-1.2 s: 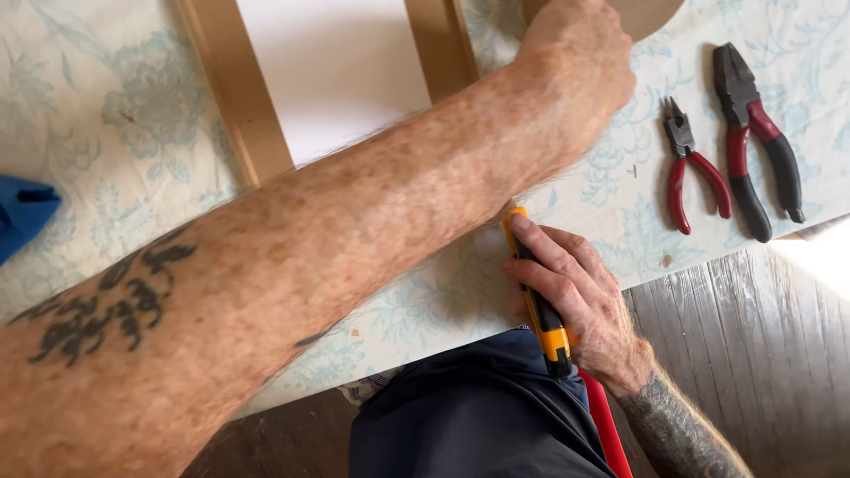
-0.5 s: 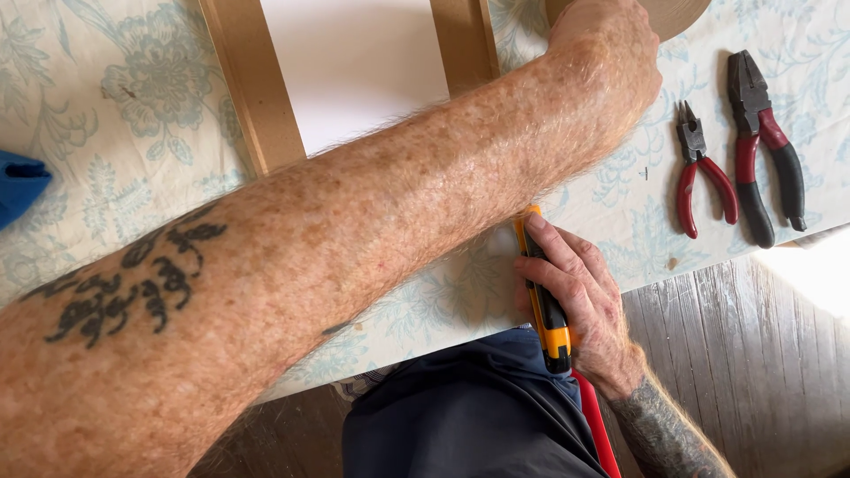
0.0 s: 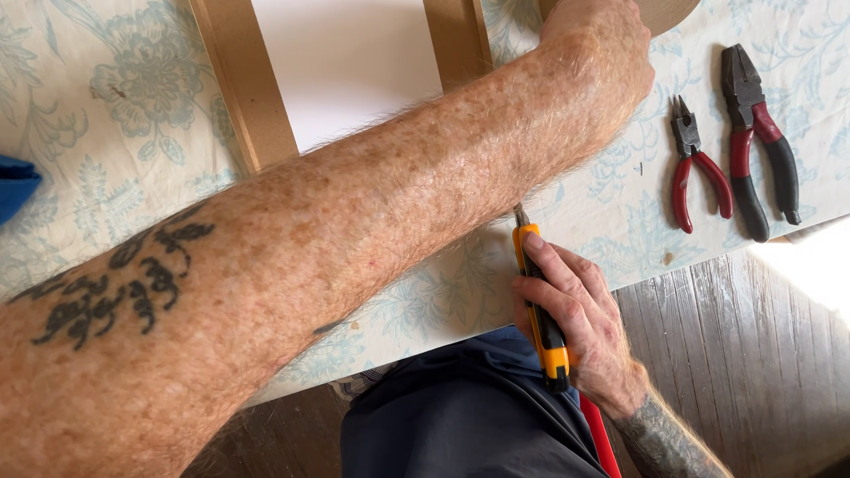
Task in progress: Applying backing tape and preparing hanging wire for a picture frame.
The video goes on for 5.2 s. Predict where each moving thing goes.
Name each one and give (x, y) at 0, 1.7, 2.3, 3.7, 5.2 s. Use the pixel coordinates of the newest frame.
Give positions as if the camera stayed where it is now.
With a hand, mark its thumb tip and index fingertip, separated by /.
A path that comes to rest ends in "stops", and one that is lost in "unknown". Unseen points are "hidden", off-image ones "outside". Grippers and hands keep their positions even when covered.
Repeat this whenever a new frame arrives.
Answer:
yellow and black utility knife: (543, 312) outside stops
roll of brown paper tape: (657, 11) outside stops
strip of brown paper tape: hidden (406, 217) (396, 220) (387, 213) (378, 226)
left hand: (560, 134)/(577, 109) (327, 268)/(303, 264) (294, 265)/(286, 274) (293, 263)/(287, 271) (267, 277)/(284, 279)

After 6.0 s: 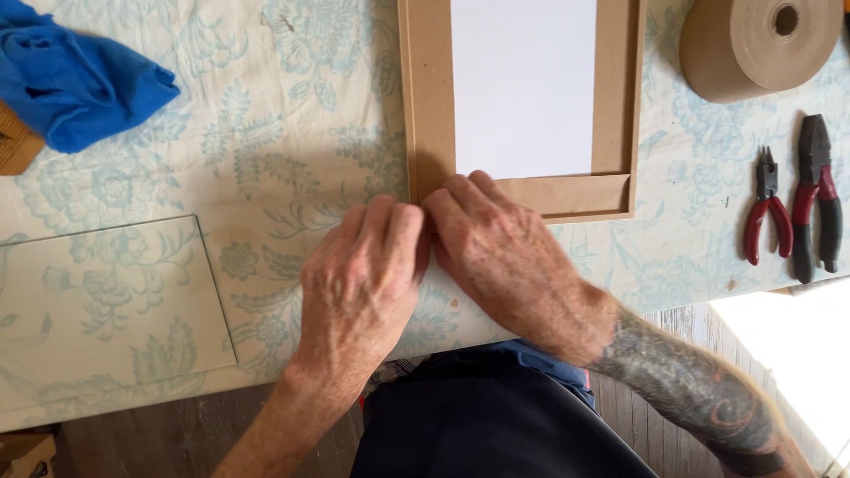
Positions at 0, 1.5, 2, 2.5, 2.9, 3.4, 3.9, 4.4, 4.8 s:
strip of brown paper tape: (531, 195) (570, 191) (512, 213) stops
blue cloth: (82, 82) (82, 82) (82, 82) (87, 72) (206, 134) (501, 351) (499, 193) (453, 208) (485, 150)
left hand: (410, 218)/(411, 228) (393, 233)/(413, 249) (384, 221)/(363, 202) (37, 55)/(7, 48) (201, 153)/(204, 145) (488, 399)/(478, 403) (500, 298)/(467, 248) (502, 291)/(449, 236) (500, 291)/(445, 237)
right hand: (432, 235)/(442, 224) (510, 227)/(490, 221) (605, 240)/(605, 214) (525, 281)/(518, 230) (496, 276)/(486, 199) (506, 379)/(472, 337) (506, 215)/(473, 194) (458, 207)/(427, 212) (488, 167)/(452, 151)

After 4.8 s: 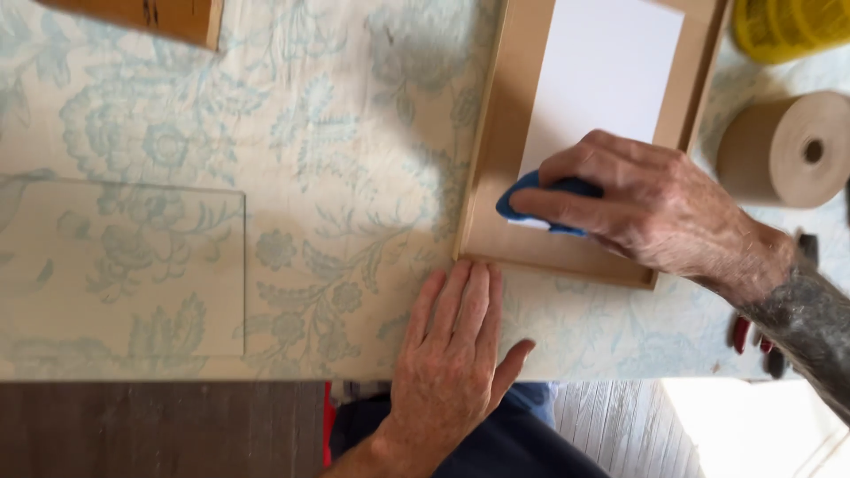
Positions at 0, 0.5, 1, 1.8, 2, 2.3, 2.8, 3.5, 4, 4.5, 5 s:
blue cloth: (542, 199) (494, 209) (487, 213) (507, 208) (481, 260) (483, 247) (500, 201) (601, 250) (609, 260) (616, 269) (652, 235)
right hand: (542, 215)/(520, 195) (525, 223)/(476, 224) (529, 243)/(471, 244) (517, 200)/(493, 196) (517, 248)/(477, 247) (512, 240)/(476, 247) (524, 221)/(482, 220) (641, 287)/(603, 274) (561, 265)/(581, 271) (676, 289)/(644, 274) (699, 295)/(646, 257)

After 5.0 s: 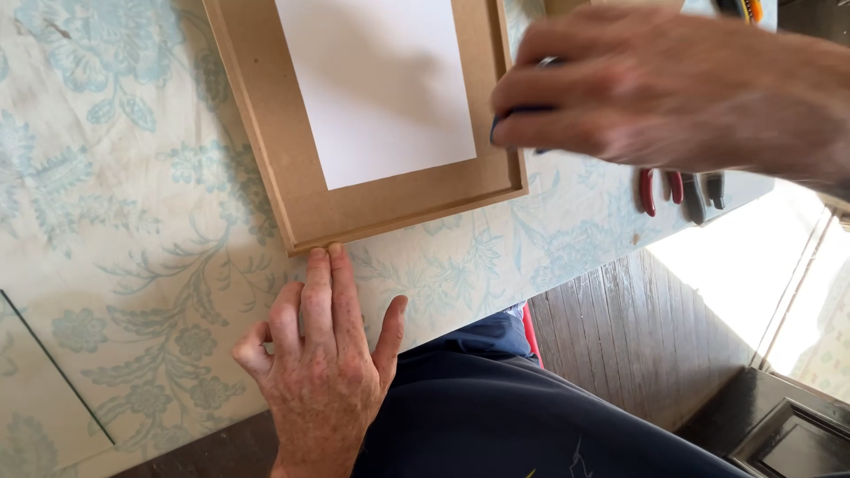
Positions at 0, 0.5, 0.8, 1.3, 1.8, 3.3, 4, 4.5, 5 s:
blue cloth: (515, 122) (531, 172) (515, 137) (528, 121) (516, 146) (358, 260) (305, 269) (373, 204) (295, 181)
left hand: (401, 296)/(332, 251) (399, 294)/(329, 248) (398, 293)/(327, 247) (395, 298)/(320, 251) (395, 293)/(328, 249) (243, 260)/(263, 223) (252, 259)/(269, 221) (258, 274)/(271, 221) (280, 279)/(259, 235)
right hand: (574, 170)/(498, 153) (570, 181)/(521, 170) (575, 148)/(515, 150) (578, 138)/(510, 124) (559, 159)/(505, 154) (363, 247)/(333, 232) (316, 264)/(296, 234) (395, 230)/(351, 218) (312, 221)/(281, 222)

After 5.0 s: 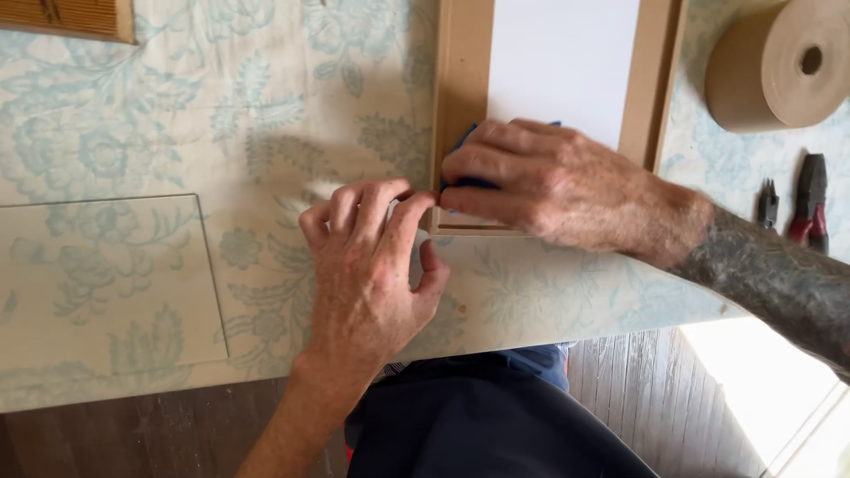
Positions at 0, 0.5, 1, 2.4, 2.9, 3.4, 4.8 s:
wooden picture frame: (560, 73) (560, 73) (560, 73) (579, 22) (585, 62) (607, 42) (543, 75)
blue cloth: (475, 166) (573, 210) (766, 133) (733, 173) stops
left hand: (426, 247)/(429, 204) (426, 229)/(434, 202) (435, 241)/(438, 201) (546, 301)/(507, 217) (549, 304)/(508, 222) (570, 369)/(529, 281) outside
right hand: (467, 204)/(445, 197) (590, 227)/(551, 221) (757, 159)/(762, 106) unknown

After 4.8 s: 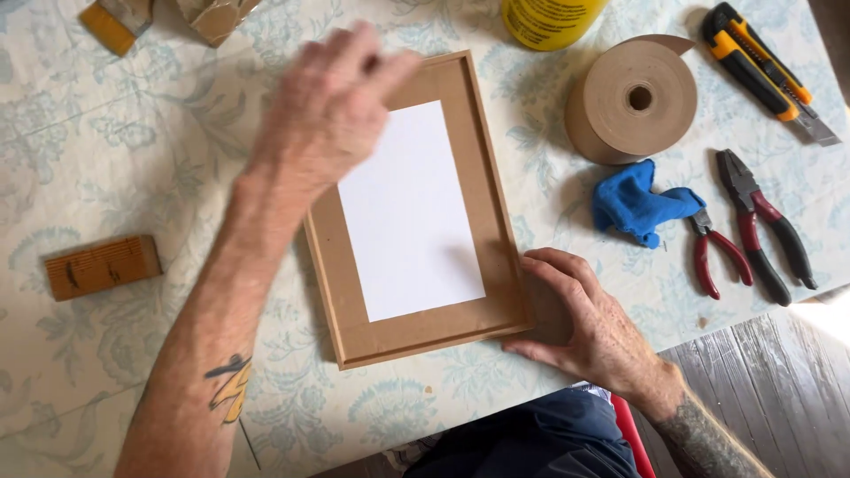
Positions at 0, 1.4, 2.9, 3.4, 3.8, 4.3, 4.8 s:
left hand: (372, 67)/(403, 60) (482, 356)/(485, 287) (478, 359)/(466, 331) (509, 335)/(520, 321) (511, 336)/(521, 322) (514, 335)/(523, 322) (535, 351)/(516, 261)
right hand: (511, 351)/(527, 260) (526, 345)/(547, 287) (526, 348)/(538, 301) (540, 297)/(530, 287) (540, 295)/(536, 287) (539, 293)/(531, 279) (601, 293)/(593, 286)

